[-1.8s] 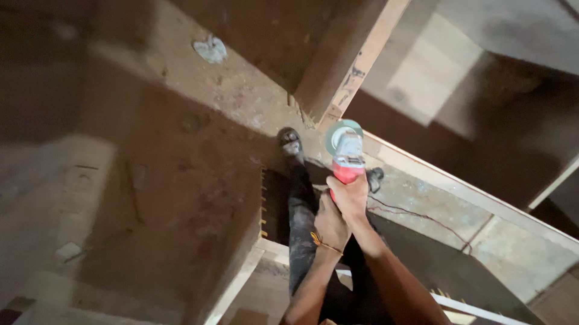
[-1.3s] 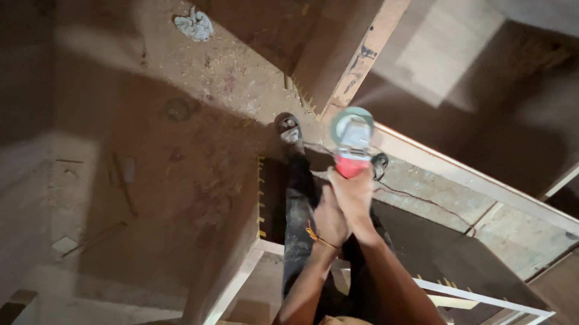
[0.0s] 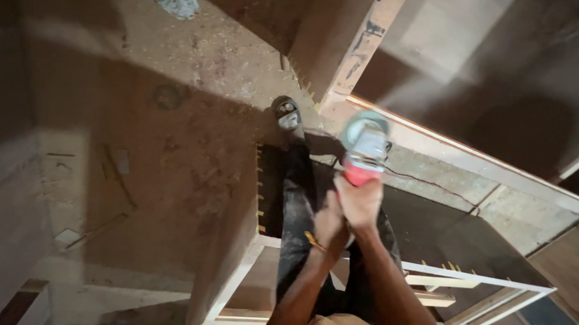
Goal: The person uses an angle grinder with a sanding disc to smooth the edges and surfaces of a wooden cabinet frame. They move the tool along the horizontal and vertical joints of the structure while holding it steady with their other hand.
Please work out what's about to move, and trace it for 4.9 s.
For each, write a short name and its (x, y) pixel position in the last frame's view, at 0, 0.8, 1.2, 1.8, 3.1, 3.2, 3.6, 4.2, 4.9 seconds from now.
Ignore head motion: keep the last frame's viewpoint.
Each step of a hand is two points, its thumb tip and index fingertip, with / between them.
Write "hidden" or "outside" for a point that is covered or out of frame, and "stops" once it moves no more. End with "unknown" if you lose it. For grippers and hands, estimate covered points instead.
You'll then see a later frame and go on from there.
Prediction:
red and silver angle grinder: (365, 155) (359, 160) (431, 204) (364, 214) (434, 229) (428, 228) (322, 203) (414, 228) (399, 225)
left hand: (351, 208)/(339, 196) (356, 216)/(334, 200) (381, 234)/(371, 214) (358, 235)/(350, 219) (387, 250)/(390, 236) (386, 253)/(387, 236) (339, 253)/(330, 235) (380, 260)/(375, 243) (374, 257)/(367, 242)
right hand: (340, 175)/(349, 178) (336, 177)/(349, 182) (403, 203)/(411, 202) (350, 233)/(362, 230) (415, 230)/(418, 232) (409, 232)/(414, 232) (320, 228)/(334, 216) (398, 235)/(406, 230) (389, 233)/(395, 227)

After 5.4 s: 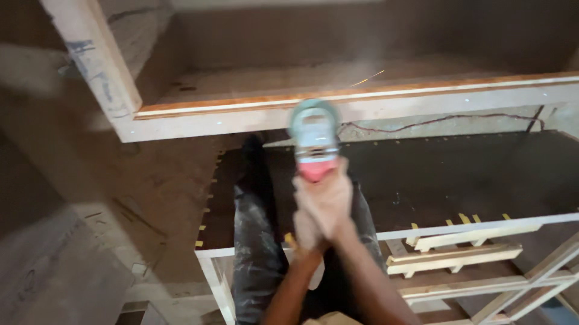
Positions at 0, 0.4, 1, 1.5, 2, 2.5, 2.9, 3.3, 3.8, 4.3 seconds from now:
red and silver angle grinder: (316, 147) (464, 144) (395, 140) (498, 155) (436, 147) (402, 149) (532, 134) (507, 146) (525, 135) (489, 132)
left hand: (334, 201)/(322, 187) (414, 196)/(411, 178) (394, 192)/(382, 175) (464, 201)/(454, 184) (416, 196)/(411, 187) (311, 159)/(302, 145) (413, 137)/(420, 92) (402, 129)/(402, 93) (403, 121)/(406, 98) (399, 116)/(400, 93)
right hand: (297, 175)/(323, 162) (432, 156)/(450, 149) (377, 164)/(401, 160) (473, 166)/(486, 159) (422, 157)/(459, 147) (388, 165)/(418, 145) (511, 140)/(542, 142) (495, 154)/(521, 144) (511, 142)/(538, 137) (479, 148)/(500, 129)

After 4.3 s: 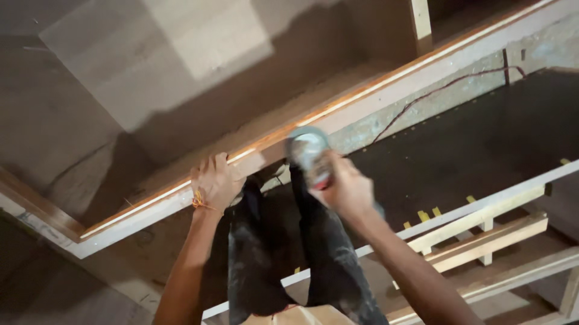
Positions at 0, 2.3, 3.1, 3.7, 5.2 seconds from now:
red and silver angle grinder: (312, 161) (552, 61) outside outside outside
left hand: (243, 171)/(226, 157) (393, 117)/(383, 62) (435, 85)/(422, 34) (414, 73)/(405, 42) (406, 71)/(397, 35)
right hand: (310, 181)/(323, 153) (533, 81)/(575, 56) outside outside outside

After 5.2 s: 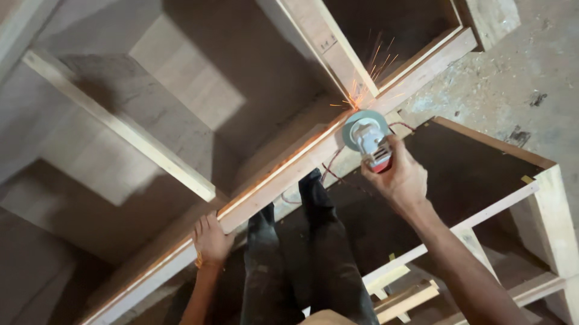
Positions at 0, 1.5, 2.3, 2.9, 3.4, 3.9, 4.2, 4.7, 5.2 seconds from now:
red and silver angle grinder: (372, 145) (308, 190) (485, 75) (428, 98) (463, 87) (474, 63) (476, 63) (450, 94) (486, 77)
right hand: (362, 164)/(386, 136) (316, 207)/(317, 179) (459, 99)/(501, 74) (419, 116)/(446, 86) (445, 105)/(483, 81) (452, 81)/(496, 54) (454, 83)/(495, 58) (438, 112)/(468, 90) (466, 95)/(508, 74)

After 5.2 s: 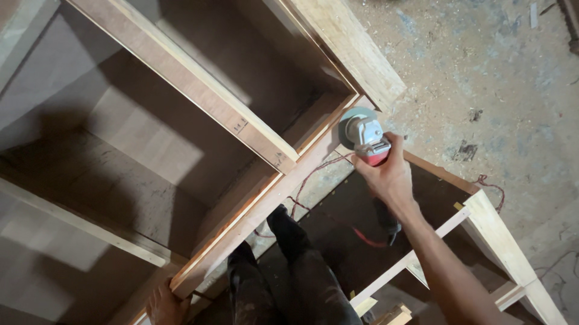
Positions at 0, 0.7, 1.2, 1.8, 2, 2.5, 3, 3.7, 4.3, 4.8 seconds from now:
red and silver angle grinder: (368, 141) (378, 160) (379, 149) (379, 144) (380, 143) (373, 155) (374, 165) (370, 158) (374, 158) (357, 178)
left hand: (192, 293)/(168, 273) (357, 251)/(329, 225) (412, 192)/(379, 178) (412, 191)/(381, 178) (410, 189)/(379, 176) (403, 202)/(375, 191) (398, 209)/(377, 197) (377, 205)/(353, 184) (379, 206)/(355, 182) (368, 226)/(343, 205)
right hand: (355, 158)/(386, 136) (365, 176)/(396, 156) (368, 167)/(401, 141) (368, 164)/(399, 135) (368, 163)/(399, 135) (363, 176)/(393, 148) (361, 185)/(392, 158) (355, 173)/(386, 153) (358, 171)/(392, 154) (343, 195)/(375, 174)

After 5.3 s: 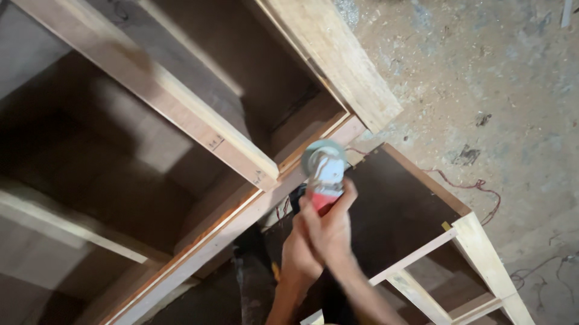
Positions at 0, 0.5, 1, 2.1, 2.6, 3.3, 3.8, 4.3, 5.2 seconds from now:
red and silver angle grinder: (324, 181) (331, 203) (307, 210) (340, 191) (370, 173) (362, 194) (295, 227) (370, 190) (328, 216)
left hand: (330, 240)/(308, 215) (336, 254)/(318, 227) (324, 256)/(306, 240) (343, 241)/(326, 217) (317, 185)/(281, 175) (335, 232)/(315, 211) (329, 258)/(323, 246) (398, 242)/(370, 221) (370, 254)/(342, 242)
right hand: (304, 202)/(343, 180) (312, 226)/(349, 204) (291, 233)/(318, 209) (329, 212)/(358, 188) (354, 194)/(391, 168) (349, 215)/(383, 188) (291, 261)/(299, 226) (360, 217)/(379, 191) (325, 243)/(332, 215)

